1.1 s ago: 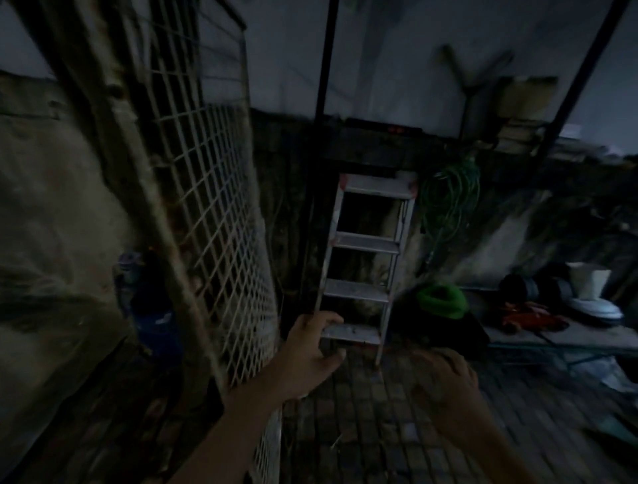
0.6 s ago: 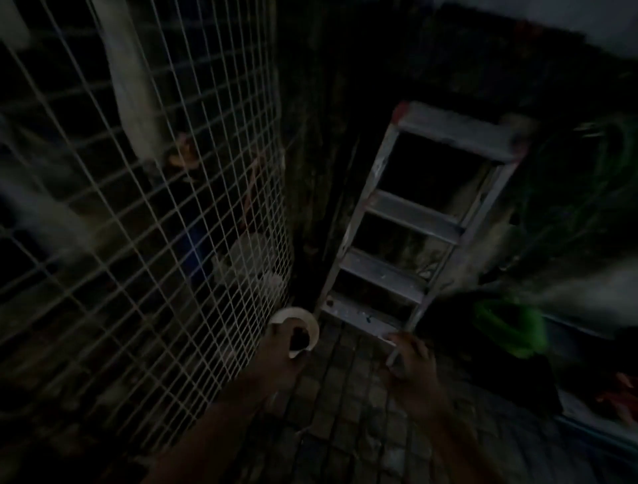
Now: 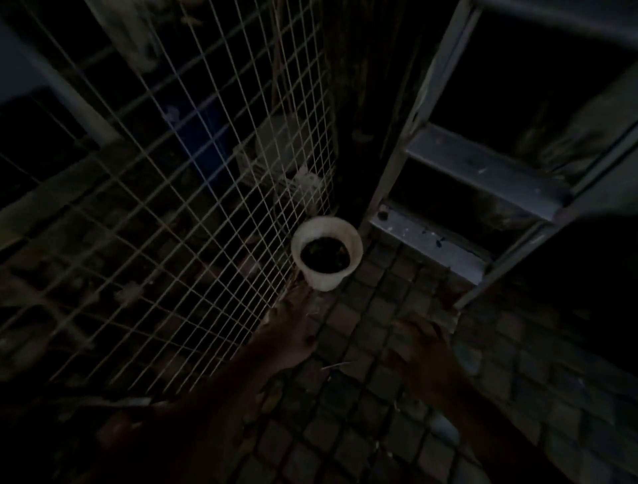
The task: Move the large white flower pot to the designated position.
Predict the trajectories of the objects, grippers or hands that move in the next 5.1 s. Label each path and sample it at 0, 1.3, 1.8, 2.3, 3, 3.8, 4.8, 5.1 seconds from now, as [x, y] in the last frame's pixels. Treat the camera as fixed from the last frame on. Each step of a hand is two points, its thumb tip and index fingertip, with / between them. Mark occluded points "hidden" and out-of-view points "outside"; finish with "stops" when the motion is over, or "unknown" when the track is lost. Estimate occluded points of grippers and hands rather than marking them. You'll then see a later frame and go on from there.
large white ribbed flower pot with seedling: [326, 253] [329, 288] [321, 290] [320, 288] [328, 284] outside hidden hidden
left hand: [314, 338]/[308, 298] [321, 304]/[308, 286] [326, 320]/[307, 298] [341, 332]/[301, 305] [336, 329]/[306, 297] outside unknown
right hand: [382, 348]/[388, 320] [334, 302]/[336, 299] [314, 325]/[316, 310] [334, 326]/[355, 293] [341, 325]/[353, 301] outside unknown

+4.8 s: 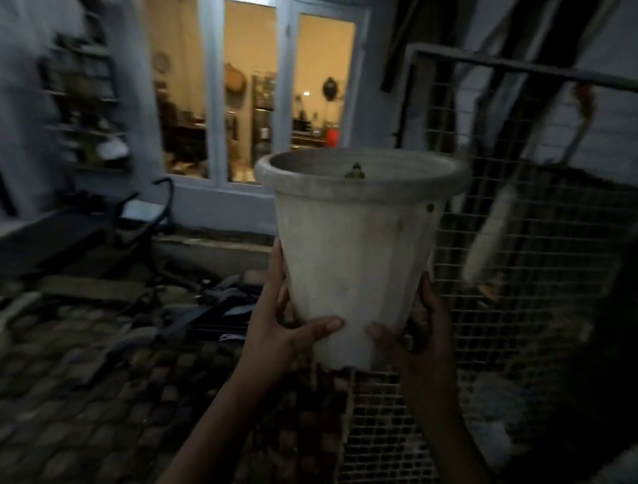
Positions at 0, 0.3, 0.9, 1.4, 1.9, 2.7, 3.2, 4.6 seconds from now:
large white ribbed flower pot with seedling: [357, 251] [172, 211] [38, 200] outside outside outside outside outside
left hand: [343, 318]/[280, 234] [166, 275]/[87, 208] [68, 239]/outside outside outside outside outside outside
right hand: [367, 331]/[419, 275] [193, 273]/[232, 228] [92, 233]/[98, 204] outside outside outside outside outside

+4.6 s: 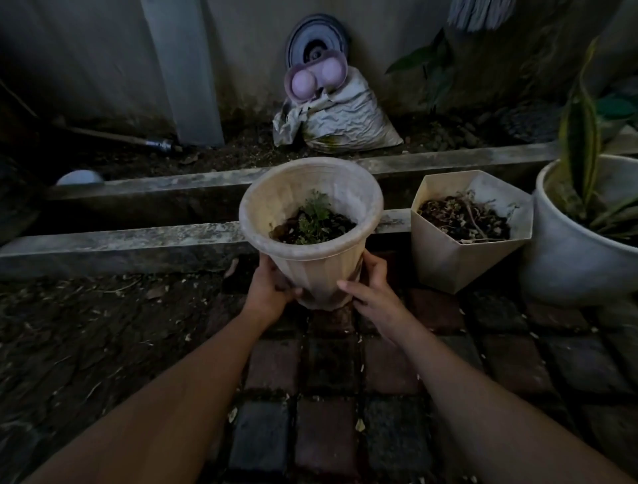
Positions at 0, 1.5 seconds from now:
large white ribbed flower pot with seedling: [312, 230] [298, 225]
left hand: [301, 291]/[280, 249] [247, 247]/[262, 239]
right hand: [336, 279]/[359, 250] [300, 239]/[309, 235]

